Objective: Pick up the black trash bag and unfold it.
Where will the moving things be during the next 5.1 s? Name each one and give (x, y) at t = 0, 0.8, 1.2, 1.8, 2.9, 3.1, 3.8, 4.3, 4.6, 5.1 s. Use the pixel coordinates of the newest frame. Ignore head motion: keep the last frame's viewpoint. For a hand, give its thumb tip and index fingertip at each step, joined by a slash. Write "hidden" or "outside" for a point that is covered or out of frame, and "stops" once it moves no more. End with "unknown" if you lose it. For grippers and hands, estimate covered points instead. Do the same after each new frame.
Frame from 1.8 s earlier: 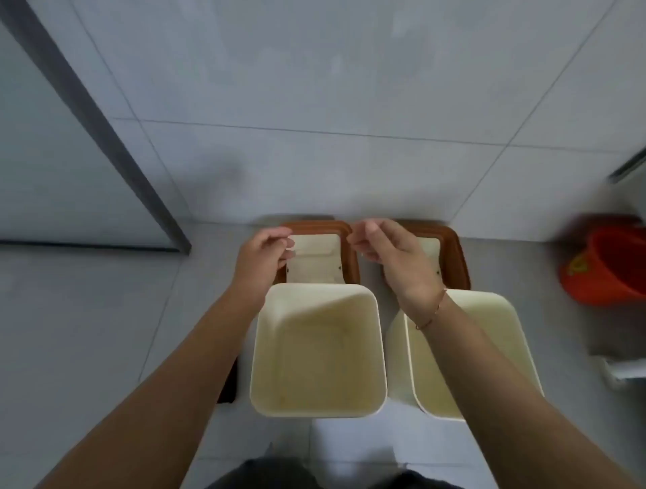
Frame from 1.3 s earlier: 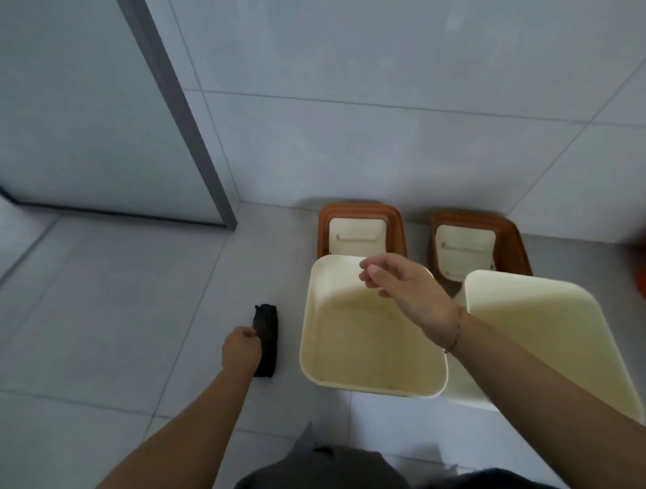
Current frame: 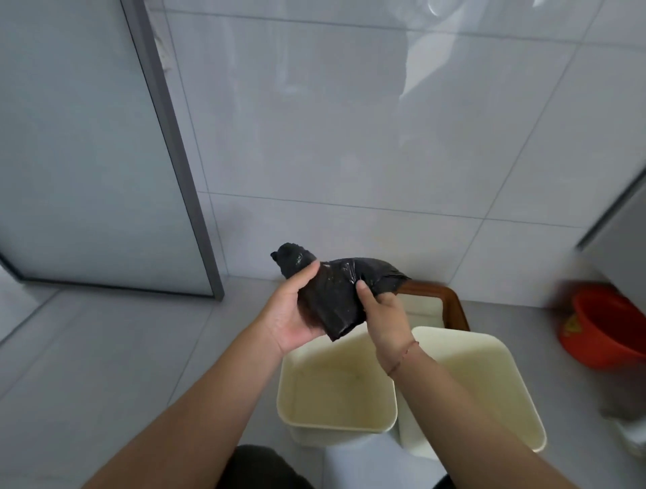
roll of black trash bags: (306, 282) (296, 295) (309, 273) (318, 286) (250, 379) (250, 389) (257, 399) stops
black trash bag: (365, 277) (377, 273) (363, 295) (383, 289) (339, 301) (352, 297) (344, 313) (383, 331) (373, 318) (385, 286)
left hand: (325, 262)/(347, 270) (299, 256)/(316, 259) (329, 266)/(337, 265) (344, 279)/(344, 282) (256, 367)/(255, 365) (256, 378)/(253, 376) (320, 246)/(332, 287) (369, 300)/(375, 291) (331, 293)/(320, 275) (355, 255)/(364, 276)
right hand: (357, 282)/(353, 307) (449, 269)/(415, 273) (384, 273)/(363, 279) (353, 275)/(345, 278) (344, 296)/(343, 286) (349, 301)/(346, 290) (346, 320)/(341, 306) (449, 268)/(406, 269) (402, 294)/(396, 282) (383, 291)/(366, 278)

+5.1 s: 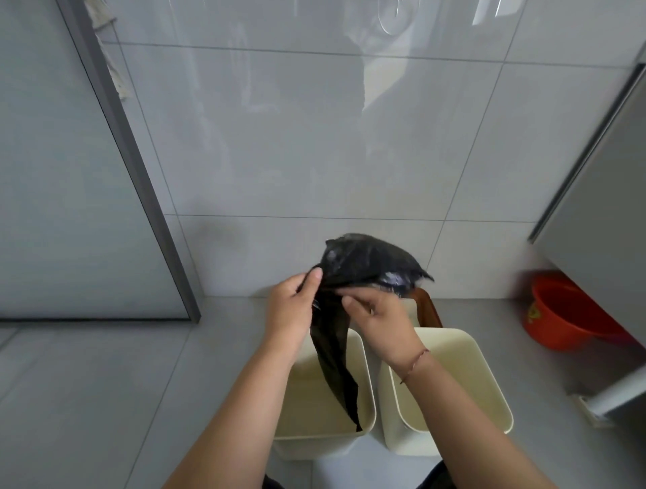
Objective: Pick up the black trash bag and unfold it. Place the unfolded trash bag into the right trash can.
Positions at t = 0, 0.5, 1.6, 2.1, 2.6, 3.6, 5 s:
black trash bag: (348, 292) (344, 299) (364, 324) (338, 342) (356, 313) (460, 377) (439, 373)
left hand: (318, 267)/(328, 285) (295, 276)/(307, 269) (275, 258)/(303, 295) (317, 284)/(321, 289) (258, 298)/(255, 294) (402, 316)/(412, 319) (379, 361)/(377, 346)
right hand: (346, 298)/(330, 287) (398, 269)/(395, 270) (463, 266)/(447, 263) (341, 326)/(379, 293) (468, 312)/(461, 299) (502, 296)/(496, 285) (457, 390)/(441, 371)

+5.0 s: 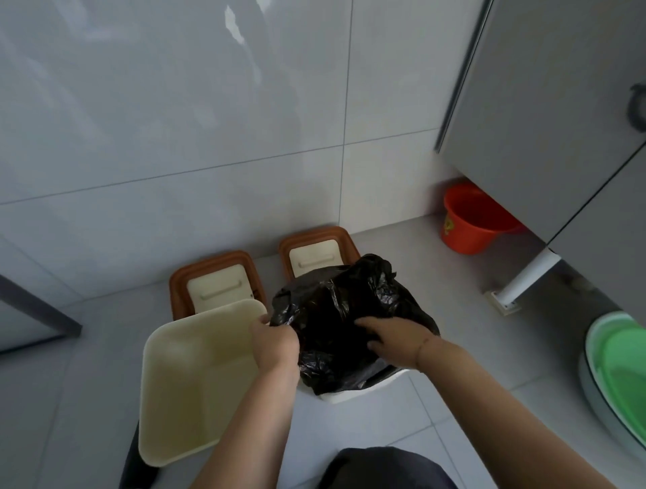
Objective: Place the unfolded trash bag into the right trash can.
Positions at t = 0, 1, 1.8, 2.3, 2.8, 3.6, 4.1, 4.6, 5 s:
black trash bag: (348, 325) (360, 323) (366, 336) (370, 330) (358, 323) (359, 315) (356, 319) (363, 326) (356, 366)
left hand: (280, 332)/(277, 314) (285, 274)/(291, 286) (301, 305)/(309, 313) (355, 352)/(344, 291) (319, 375)/(314, 349) (308, 380)/(316, 348) (303, 374)/(321, 341) (320, 293)/(310, 259) (297, 310)/(302, 293)
right hand: (368, 338)/(353, 320) (407, 269)/(398, 262) (399, 285)/(395, 290) (425, 339)/(399, 297) (420, 364)/(417, 342) (430, 358)/(426, 351) (429, 385)/(417, 348) (393, 269)/(397, 269) (390, 302)/(382, 304)

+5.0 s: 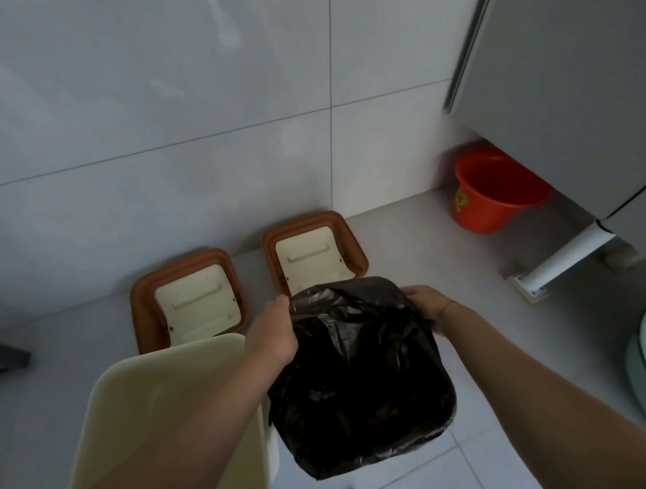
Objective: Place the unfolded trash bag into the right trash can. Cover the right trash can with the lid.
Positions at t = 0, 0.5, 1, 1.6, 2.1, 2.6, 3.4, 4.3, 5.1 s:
black trash bag: (361, 375) (355, 387) (367, 384) (361, 377) (364, 390) (370, 393) (283, 359) stops
brown and cream swing lid: (313, 256) (313, 256) (313, 256) (313, 256) (313, 256) (313, 256) (315, 259) (374, 334) (368, 361)
left hand: (283, 327)/(290, 304) (312, 331)/(305, 283) (314, 346)/(317, 293) (354, 407)/(346, 386) (326, 340)/(340, 299) (312, 315)/(318, 303) (272, 278)/(282, 272) (280, 347)/(289, 334) (275, 350)/(310, 352)
right hand: (399, 305)/(390, 309) (363, 333)/(348, 322) (364, 401)/(343, 382) (394, 418)/(367, 388) (376, 367)/(358, 325) (356, 341)/(357, 348) (362, 253)/(363, 258) (439, 298)/(418, 293) (425, 322)/(412, 305)

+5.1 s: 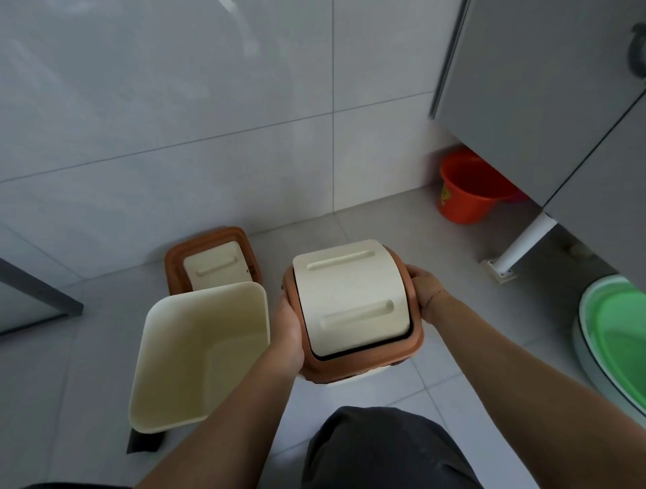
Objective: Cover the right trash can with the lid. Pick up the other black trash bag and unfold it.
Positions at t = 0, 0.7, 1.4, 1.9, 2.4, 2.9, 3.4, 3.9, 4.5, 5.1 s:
roll of black trash bags: (144, 441) (144, 441) (144, 441) (144, 441) (158, 401) (12, 343) outside outside (37, 348) outside
black trash bag: hidden hidden hidden hidden hidden hidden (42, 320) (101, 300) (136, 290) (109, 303)
brown and cream swing lid: (352, 308) (356, 292) (368, 280) stops
left hand: (282, 289)/(307, 292) (289, 272)/(309, 276) (139, 265)/(146, 268) (96, 420)/(77, 426) (166, 396)/(158, 402) (38, 324)/(68, 315) outside outside (88, 325)/(100, 297) outside/(20, 345)
right hand: (395, 276)/(386, 265) (397, 263)/(391, 262) (244, 210)/(237, 208) (71, 362)/(62, 363) (117, 330)/(106, 335) (40, 326)/(61, 333) (114, 284)/(114, 284) (213, 248)/(212, 246) (76, 290)/(83, 294) (168, 243)/(159, 247)

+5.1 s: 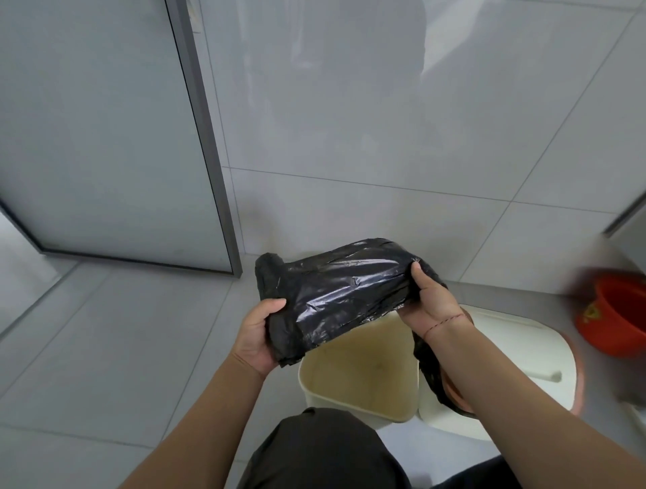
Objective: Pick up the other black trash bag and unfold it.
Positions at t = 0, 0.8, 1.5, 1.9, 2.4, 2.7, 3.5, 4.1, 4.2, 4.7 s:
roll of black trash bags: (278, 310) (256, 361) (263, 385) stops
black trash bag: (358, 287) (360, 278) (345, 284) (366, 274) (418, 273) (394, 273) (406, 301) (387, 310) (380, 331) (396, 296)
left hand: (288, 303)/(304, 291) (265, 354)/(259, 356) (260, 338)/(246, 333) (352, 198)/(375, 246) (377, 251)/(390, 246) (301, 245)/(312, 241) (391, 313)/(414, 317) (398, 246)/(388, 268) (391, 282)/(385, 284) (292, 275)/(303, 274)
right hand: (406, 262)/(392, 262) (409, 252)/(396, 255) (378, 259)/(365, 263) (359, 291)/(362, 264) (462, 252)/(442, 252) (502, 247)/(494, 256) (427, 274)/(424, 267) (432, 276)/(423, 265) (417, 286)/(404, 271) (516, 299)/(509, 296)

